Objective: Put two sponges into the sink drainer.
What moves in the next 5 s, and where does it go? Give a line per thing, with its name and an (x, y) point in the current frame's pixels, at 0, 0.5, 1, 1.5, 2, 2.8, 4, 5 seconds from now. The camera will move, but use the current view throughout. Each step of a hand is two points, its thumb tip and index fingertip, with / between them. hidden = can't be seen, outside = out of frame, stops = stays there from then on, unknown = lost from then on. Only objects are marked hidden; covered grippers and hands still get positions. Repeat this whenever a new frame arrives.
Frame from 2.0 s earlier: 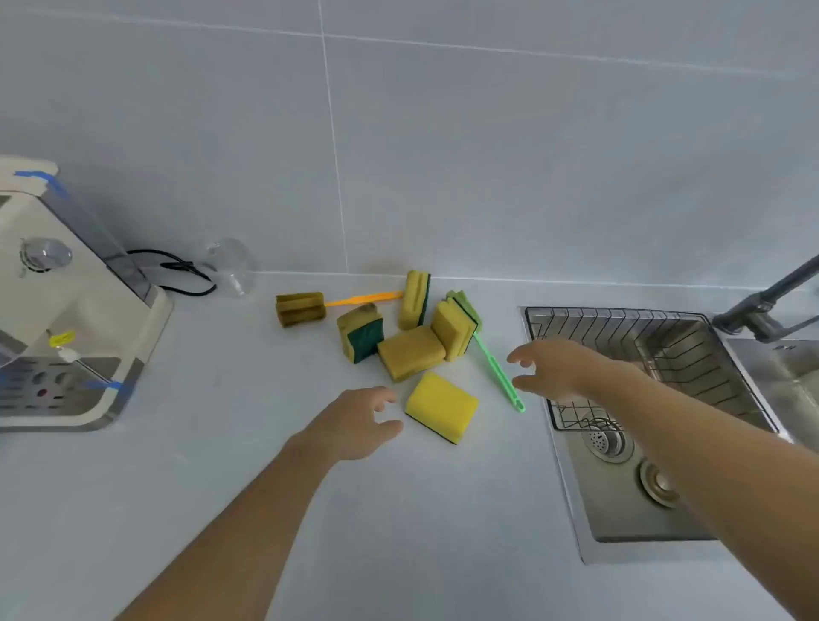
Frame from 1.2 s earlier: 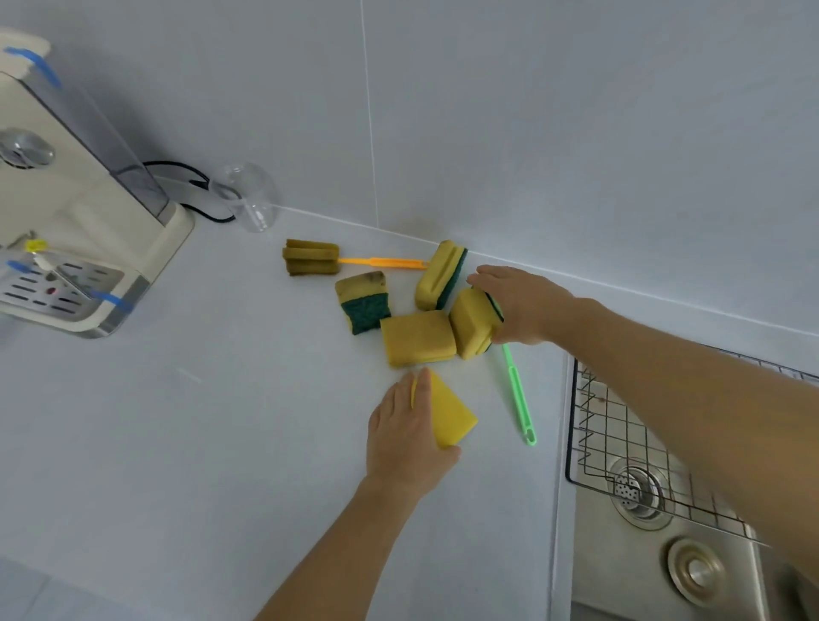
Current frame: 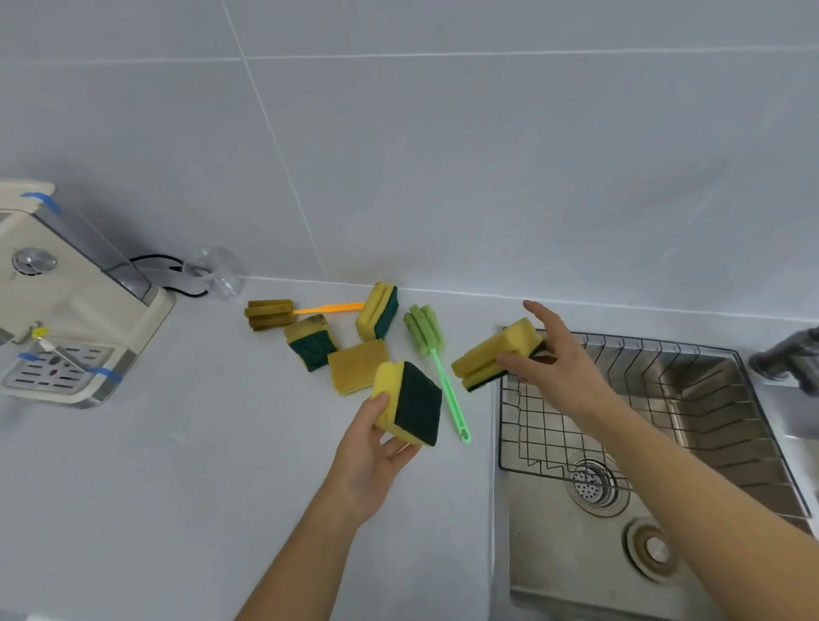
yellow and green sponge: (408, 402) (476, 391) (520, 380) (547, 381) (571, 387) (561, 399) (549, 384) (544, 373)
yellow and green sponge: (498, 355) (580, 369) (630, 376) (628, 380) (648, 401) (629, 410) (579, 384) (582, 378)
left hand: (392, 398)/(402, 388) (458, 371)/(470, 377) (496, 349)/(520, 371) (564, 382)/(553, 379) (584, 388)/(567, 377) (576, 411)/(553, 380) (555, 401)/(561, 355) (561, 397)/(558, 374)
right hand: (497, 356)/(519, 304) (588, 367)/(600, 350) (637, 410)/(638, 369) (640, 401)/(637, 365) (653, 388)/(657, 371) (636, 396)/(648, 376) (586, 404)/(575, 365) (584, 408)/(579, 370)

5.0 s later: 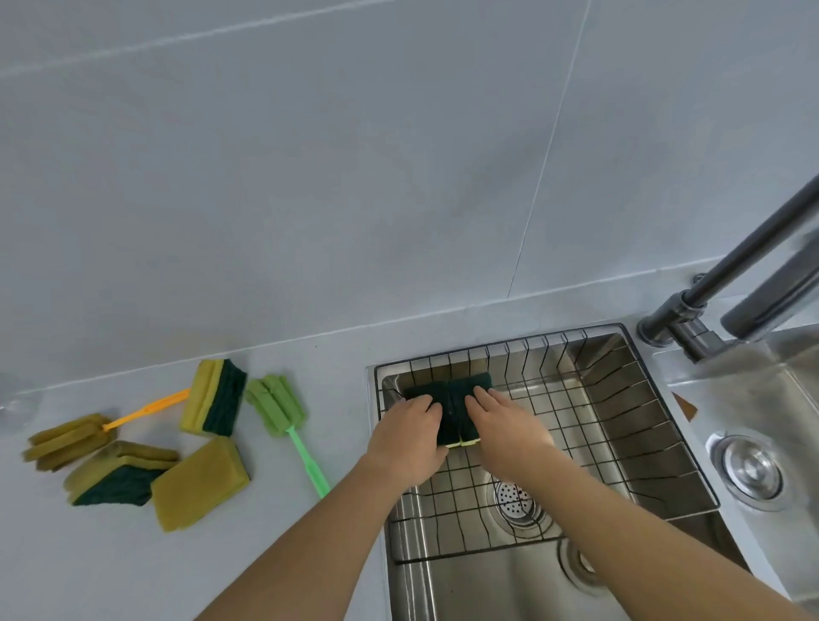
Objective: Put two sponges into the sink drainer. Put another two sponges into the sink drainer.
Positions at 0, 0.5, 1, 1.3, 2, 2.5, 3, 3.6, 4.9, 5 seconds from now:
worn yellow and green sponge: (118, 474) (118, 474) (118, 474) (118, 474) (116, 471) (120, 470) (75, 533) (91, 582) (412, 473) (419, 459)
yellow and green sponge: (200, 483) (200, 483) (200, 483) (200, 483) (185, 491) (195, 489) (147, 529) (175, 581) (518, 452) (513, 439)
left hand: (448, 441)/(442, 408) (356, 493)/(351, 447) (142, 576)/(146, 527) (61, 588)/(65, 545) (107, 503)/(87, 454) (110, 495)/(99, 470) (39, 545)/(39, 525) (44, 586)/(62, 560) (397, 468)/(399, 459) (408, 449)/(409, 438)
right hand: (478, 442)/(466, 394) (483, 452)/(480, 437) (306, 466)/(314, 432) (225, 487)/(232, 442) (201, 490)/(169, 448) (208, 483)/(186, 458) (130, 551)/(139, 502) outside/(182, 535) (535, 453)/(524, 431) (530, 439)/(519, 418)

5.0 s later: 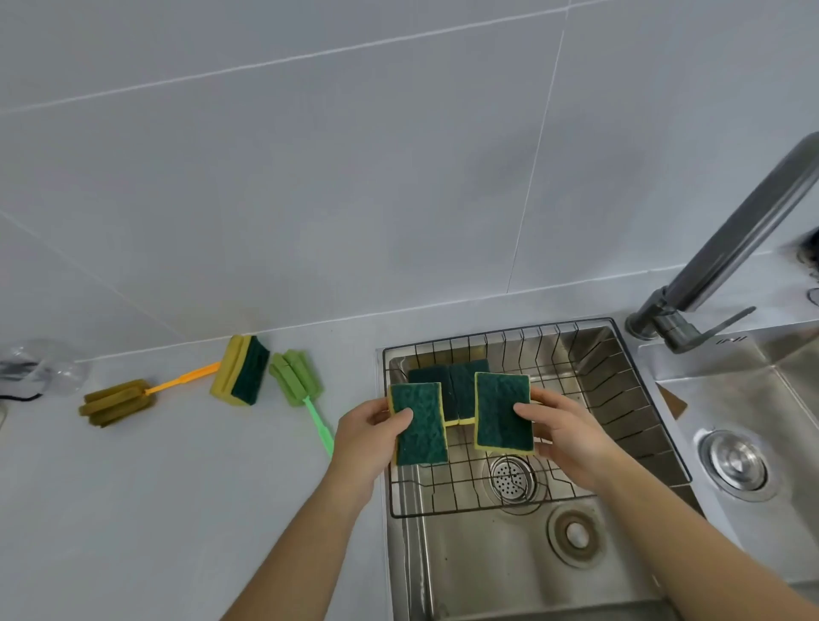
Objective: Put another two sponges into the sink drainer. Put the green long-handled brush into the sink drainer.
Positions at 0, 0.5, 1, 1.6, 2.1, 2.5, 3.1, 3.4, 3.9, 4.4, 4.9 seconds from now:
worn yellow and green sponge: (418, 424) (435, 394) (432, 390) (441, 388) (441, 387) (438, 388) (430, 389) stops
yellow and green sponge: (503, 412) (485, 386) (475, 384) (472, 380) stops
green long-handled brush: (311, 407) (311, 407) (311, 407) (311, 407) (311, 407) (311, 407) (311, 407) (311, 407) (311, 407) (317, 415) (327, 412)
left hand: (408, 412)/(409, 403) (428, 376)/(417, 372) (440, 386)/(420, 347) (451, 408)/(443, 349) (451, 407)/(442, 347) (447, 410)/(435, 350) (335, 446)/(332, 409) (275, 464)/(277, 425) (252, 397)/(277, 381) (286, 376)/(314, 367) (290, 389)/(305, 379)
right hand: (517, 411)/(509, 393) (493, 381)/(494, 366) (482, 377)/(488, 343) (477, 401)/(458, 347) (478, 404)/(459, 343) (471, 388)/(462, 342) (449, 425)/(447, 399) (407, 452)/(413, 437) (340, 466)/(353, 444) (338, 465)/(344, 462) (365, 444)/(367, 437)

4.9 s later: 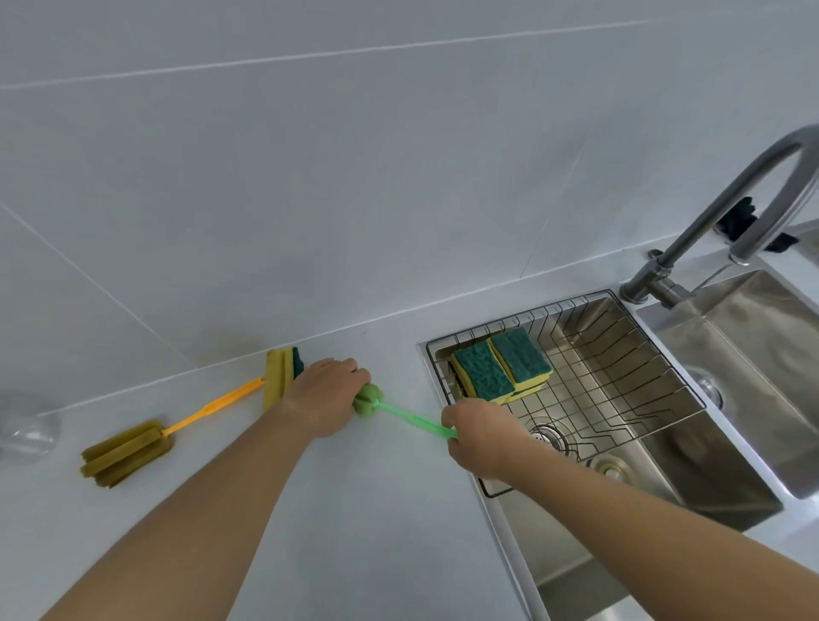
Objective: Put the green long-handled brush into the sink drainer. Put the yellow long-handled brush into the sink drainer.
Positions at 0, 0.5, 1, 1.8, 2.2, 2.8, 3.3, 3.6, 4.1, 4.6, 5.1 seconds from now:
green long-handled brush: (398, 412) (464, 447) (567, 455) (597, 417) (576, 418) (575, 414) (594, 414) (603, 443) stops
left hand: (353, 396)/(363, 384) (419, 435)/(414, 424) (525, 477)/(511, 424) (555, 442)/(544, 411) (537, 444)/(529, 416) (532, 444)/(523, 418) (535, 439)/(524, 416) (516, 445)/(504, 419) (387, 506)/(371, 472) (225, 560)/(221, 525) (116, 532)/(118, 501)
right hand: (455, 433)/(449, 427) (519, 447)/(521, 444) (600, 442)/(601, 436) (613, 408)/(597, 399) (591, 416)/(579, 409) (589, 418)/(577, 411) (601, 407)/(587, 403) (611, 404)/(596, 394) (527, 423)/(528, 421) (389, 458)/(386, 437) (251, 464)/(256, 444)

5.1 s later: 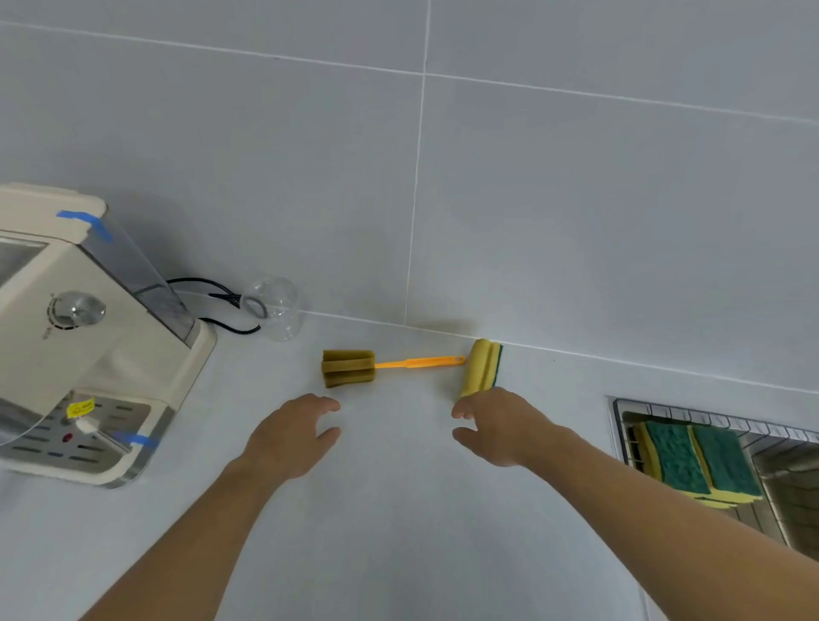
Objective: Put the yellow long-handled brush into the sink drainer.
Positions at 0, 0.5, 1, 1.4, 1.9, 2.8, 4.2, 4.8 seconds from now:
yellow long-handled brush: (389, 365) (387, 364) (384, 364) (381, 365) (444, 408) outside outside (805, 541)
left hand: (338, 422)/(339, 399) (345, 386)/(349, 347) (335, 385)/(346, 351) (326, 394)/(332, 352) (376, 432)/(390, 378) (792, 579)/outside outside (738, 522)/(733, 513)
right hand: (454, 426)/(452, 410) (432, 365)/(424, 361) (432, 354)/(418, 351) (431, 351)/(417, 346) (502, 403)/(492, 398) (781, 596)/(782, 512) outside outside

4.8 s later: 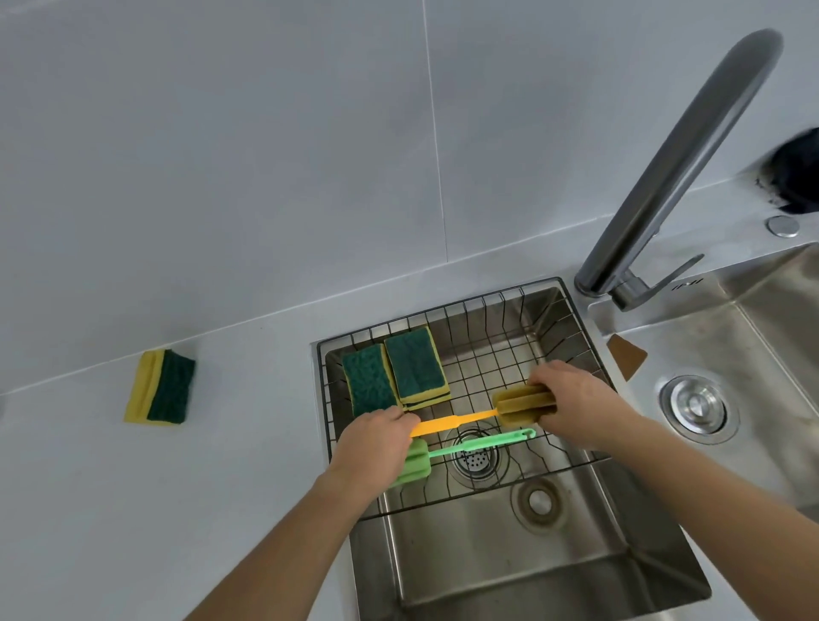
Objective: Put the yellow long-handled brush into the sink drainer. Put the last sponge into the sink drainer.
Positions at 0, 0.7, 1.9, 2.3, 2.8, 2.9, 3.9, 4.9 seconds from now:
yellow and green sponge: (160, 387) (160, 387) (160, 387) (160, 387) (160, 387) (160, 387) (163, 389) (145, 423)
yellow long-handled brush: (482, 415) (479, 423) (472, 424) (455, 426) stops
left hand: (409, 429)/(417, 418) (422, 429)/(418, 435) (355, 451)/(356, 425) (221, 499)/(222, 476) (73, 529)/(82, 510) (62, 522)/(71, 504) (135, 408)/(151, 393) (125, 451)/(142, 434)
right hand: (539, 418)/(528, 394) (529, 423)/(517, 398) (517, 428)/(512, 408) (441, 428)/(437, 399) (266, 435)/(279, 419) (239, 435)/(256, 404) (160, 402)/(179, 395) (143, 446)/(156, 428)

